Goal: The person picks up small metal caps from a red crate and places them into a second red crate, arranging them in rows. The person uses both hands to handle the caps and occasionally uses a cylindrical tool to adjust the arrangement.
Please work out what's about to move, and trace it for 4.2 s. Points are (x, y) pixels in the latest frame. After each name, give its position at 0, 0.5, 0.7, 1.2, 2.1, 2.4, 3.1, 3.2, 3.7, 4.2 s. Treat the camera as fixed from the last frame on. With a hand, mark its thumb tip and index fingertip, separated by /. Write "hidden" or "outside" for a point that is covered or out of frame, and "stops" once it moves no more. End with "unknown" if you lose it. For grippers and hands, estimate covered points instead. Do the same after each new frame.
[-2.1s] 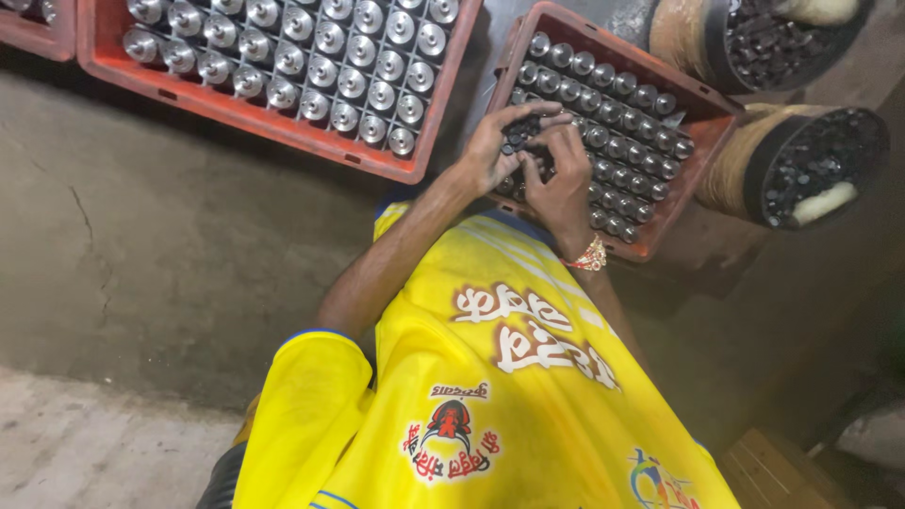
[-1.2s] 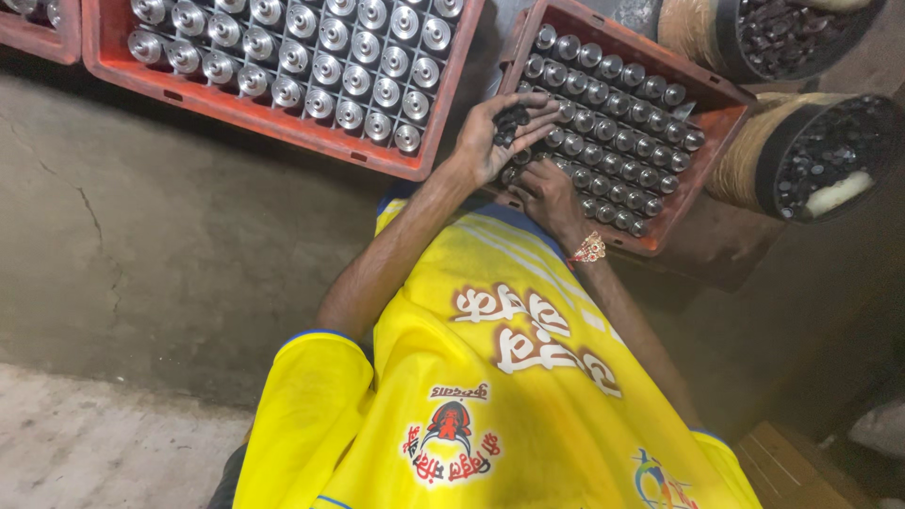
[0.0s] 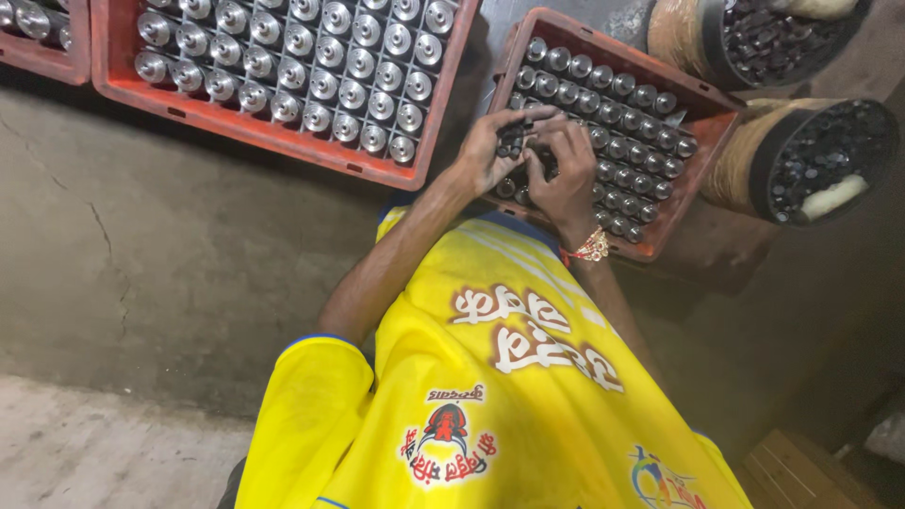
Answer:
cream cylindrical tool: (833, 198) (833, 198) (833, 198) (833, 198) (833, 198) (833, 198) (844, 187) (847, 189) outside (733, 106)
handful of small black caps: (513, 137) (498, 120) (499, 120) (498, 120) (652, 159) (710, 173) hidden hidden hidden hidden
left hand: (517, 112)/(550, 110) (495, 93)/(532, 87) (499, 95)/(534, 89) (495, 93)/(533, 88) (625, 176)/(631, 161) (614, 135)/(635, 105) (422, 104)/(419, 88) (425, 101)/(424, 93) (443, 100)/(442, 91) (451, 97)/(447, 88)
right hand: (527, 150)/(535, 140) (497, 188)/(499, 179) (491, 194)/(487, 180) (497, 192)/(492, 181) (620, 151)/(597, 139) (746, 163)/(741, 156) (860, 186)/(895, 174) (844, 188)/(899, 167) (902, 181)/outside (768, 101)/(755, 87)

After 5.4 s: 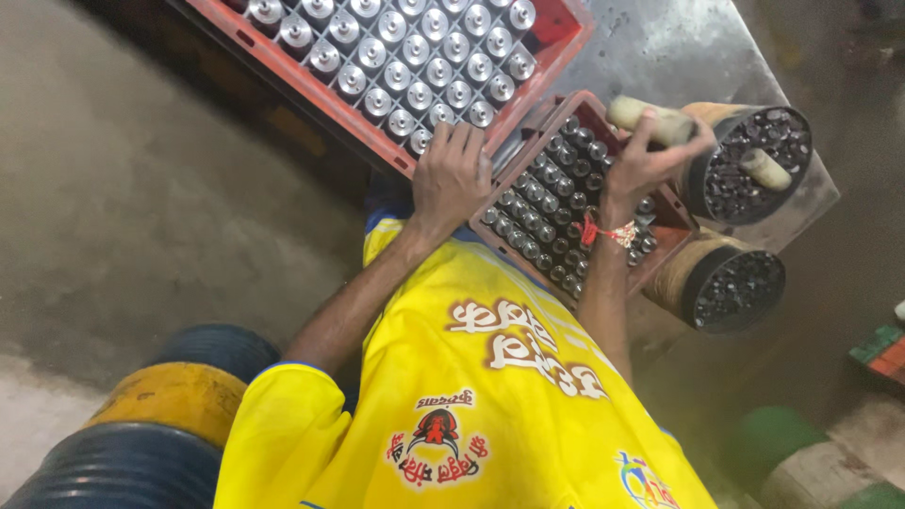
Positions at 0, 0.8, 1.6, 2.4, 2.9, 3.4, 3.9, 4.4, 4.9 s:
cream cylindrical tool: (651, 122) (646, 150) (594, 123) (649, 159) (653, 189) (701, 225) (676, 225) (674, 258) (708, 270)
right hand: (634, 111)/(674, 114) (637, 143)/(676, 134) (592, 119)/(630, 93) (638, 163)/(667, 151) (665, 189)/(693, 179) (702, 215)/(737, 214) (683, 222)/(708, 220) (676, 255)/(709, 249) (702, 263)/(732, 266)

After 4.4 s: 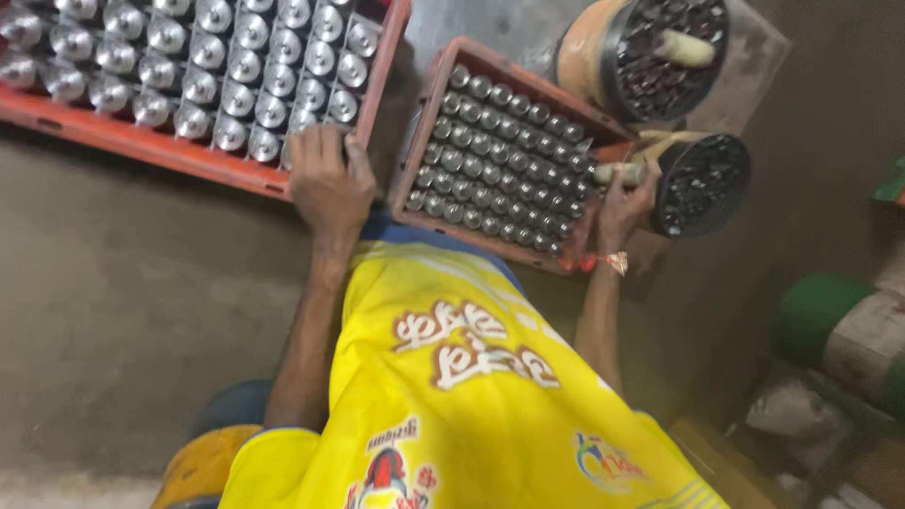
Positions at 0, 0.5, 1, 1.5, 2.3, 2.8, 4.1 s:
cream cylindrical tool: (622, 174) (658, 174) (589, 158) (599, 127) (514, 114) (529, 78) (520, 139)
right hand: (623, 170)/(652, 153) (649, 170)/(680, 162) (605, 148)/(624, 140) (584, 124)/(604, 116) (516, 101)/(540, 88) (506, 81)/(524, 72) (513, 131)/(530, 124)

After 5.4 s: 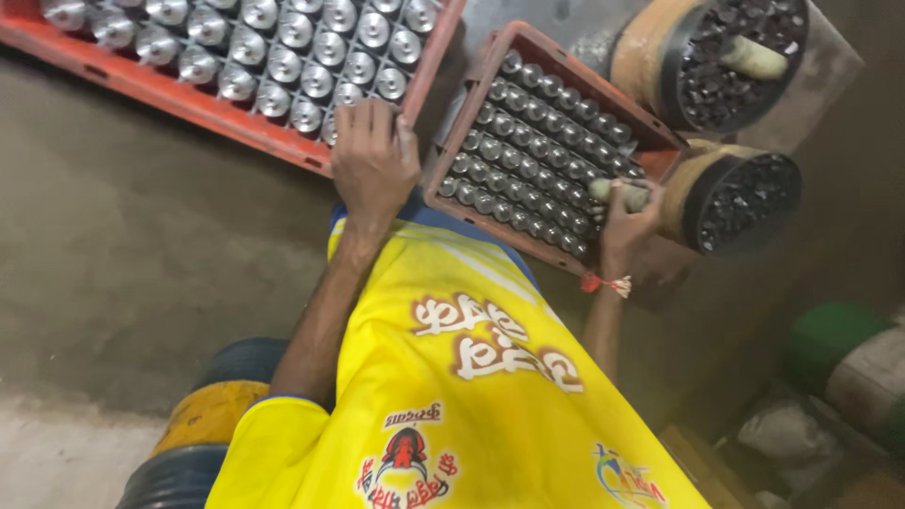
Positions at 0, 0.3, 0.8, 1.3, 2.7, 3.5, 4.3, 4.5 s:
cream cylindrical tool: (622, 194) (623, 201) (659, 204) (687, 227) (626, 199) (574, 172) (502, 159) (527, 145)
right hand: (636, 188)/(649, 183) (645, 192)/(656, 192) (658, 196)/(677, 200) (677, 211)/(692, 217) (611, 190)/(636, 188) (563, 165)/(583, 148) (497, 156)/(509, 136) (508, 146)/(526, 130)

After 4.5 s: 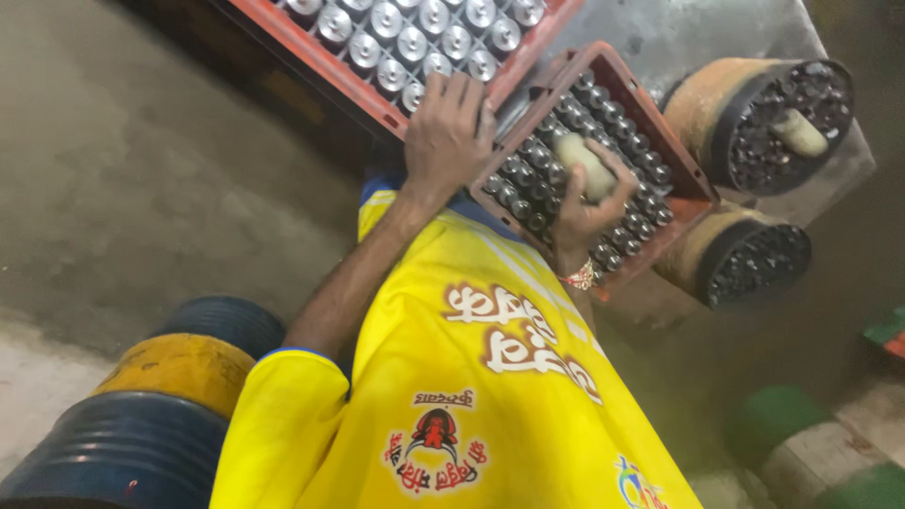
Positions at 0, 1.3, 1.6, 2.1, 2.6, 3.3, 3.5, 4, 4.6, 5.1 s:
cream cylindrical tool: (584, 165) (542, 185) (576, 207) (577, 222) (629, 255) (660, 287) (614, 266) (652, 284) (607, 293) (641, 300)
right hand: (565, 162)/(586, 151) (535, 183)/(555, 168) (576, 200)/(597, 189) (567, 221)/(584, 208) (620, 248)/(640, 247) (652, 278)/(667, 285) (616, 253)/(635, 255) (646, 270)/(663, 277) (615, 285)/(631, 289) (629, 288)/(646, 291)

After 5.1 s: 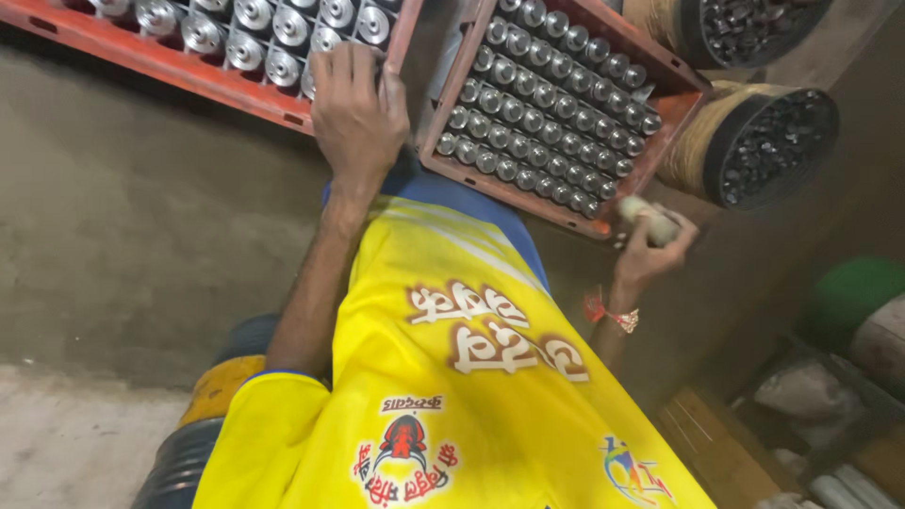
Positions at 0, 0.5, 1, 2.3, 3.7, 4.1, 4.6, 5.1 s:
cream cylindrical tool: (649, 221) (615, 212) (551, 200) (526, 159) (463, 149) (532, 177) (515, 166) (551, 183)
right hand: (634, 211)/(654, 210) (607, 202)/(630, 199) (544, 196)/(561, 184) (505, 162)/(526, 144) (454, 150)/(461, 132) (525, 172)/(538, 159) (497, 164)/(510, 154) (535, 175)/(547, 162)

